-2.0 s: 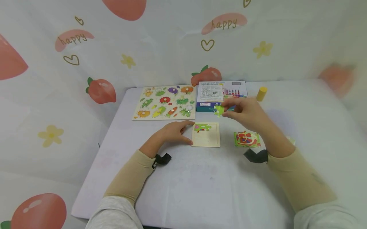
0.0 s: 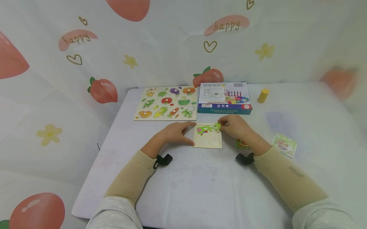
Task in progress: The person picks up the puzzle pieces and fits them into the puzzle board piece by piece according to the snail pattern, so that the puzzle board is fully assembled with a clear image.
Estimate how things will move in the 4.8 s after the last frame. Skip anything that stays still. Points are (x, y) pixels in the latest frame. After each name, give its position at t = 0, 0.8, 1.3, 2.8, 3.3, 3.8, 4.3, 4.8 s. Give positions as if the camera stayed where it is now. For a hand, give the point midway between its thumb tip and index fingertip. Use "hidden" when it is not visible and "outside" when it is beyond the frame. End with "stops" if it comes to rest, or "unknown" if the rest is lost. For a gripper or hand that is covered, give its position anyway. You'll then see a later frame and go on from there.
right hand: (218, 127) (217, 129) (217, 133) (208, 130) (210, 130) (211, 133) (209, 131) (216, 132)

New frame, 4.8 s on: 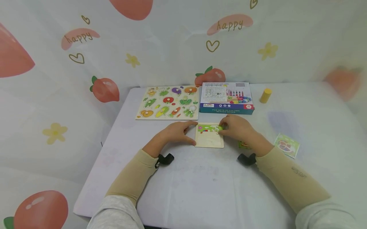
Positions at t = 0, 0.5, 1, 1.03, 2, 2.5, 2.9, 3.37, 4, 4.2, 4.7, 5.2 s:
right hand: (218, 132) (219, 130) (216, 130) (216, 130) (216, 131) (214, 131) (214, 131) (217, 123) (227, 112) (230, 112) (242, 112) (253, 119)

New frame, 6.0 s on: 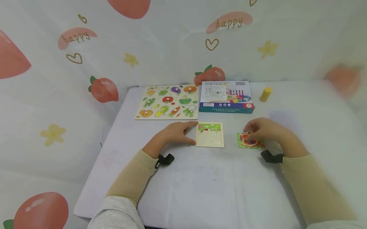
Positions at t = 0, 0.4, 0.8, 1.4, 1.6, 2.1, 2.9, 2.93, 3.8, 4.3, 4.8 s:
red and green edge puzzle piece: (243, 137) (243, 137) (242, 137) (242, 137) (242, 136) (243, 138) (252, 124) (253, 124) (254, 117) (234, 117) (216, 121)
right hand: (244, 137) (242, 139) (242, 139) (241, 139) (242, 139) (242, 141) (253, 129) (254, 128) (257, 120) (235, 121) (216, 124)

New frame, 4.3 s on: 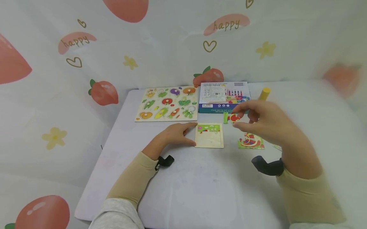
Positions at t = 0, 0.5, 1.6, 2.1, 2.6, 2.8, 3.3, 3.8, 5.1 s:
red and green edge puzzle piece: (231, 118) (214, 122) (201, 132) stops
right hand: (233, 121) (215, 125) (201, 133) (201, 136) stops

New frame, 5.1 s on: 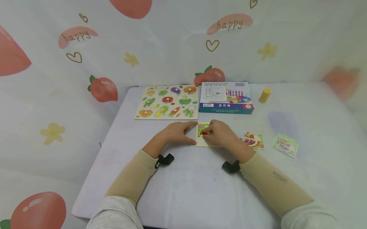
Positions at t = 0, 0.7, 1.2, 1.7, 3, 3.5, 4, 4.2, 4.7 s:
right hand: (201, 136) (207, 125) (218, 118) (240, 113) (268, 114) (255, 125) (249, 135) (248, 137) (247, 139)

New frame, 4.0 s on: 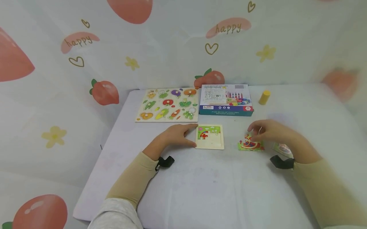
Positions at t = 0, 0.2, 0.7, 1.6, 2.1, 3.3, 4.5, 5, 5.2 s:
red striped snail shell puzzle piece: (249, 138) (249, 138) (249, 138) (250, 138) (250, 138) (251, 134) (252, 117) (238, 114) (229, 117)
right hand: (248, 137) (247, 139) (247, 141) (247, 141) (248, 141) (251, 135) (255, 119) (240, 117) (231, 119)

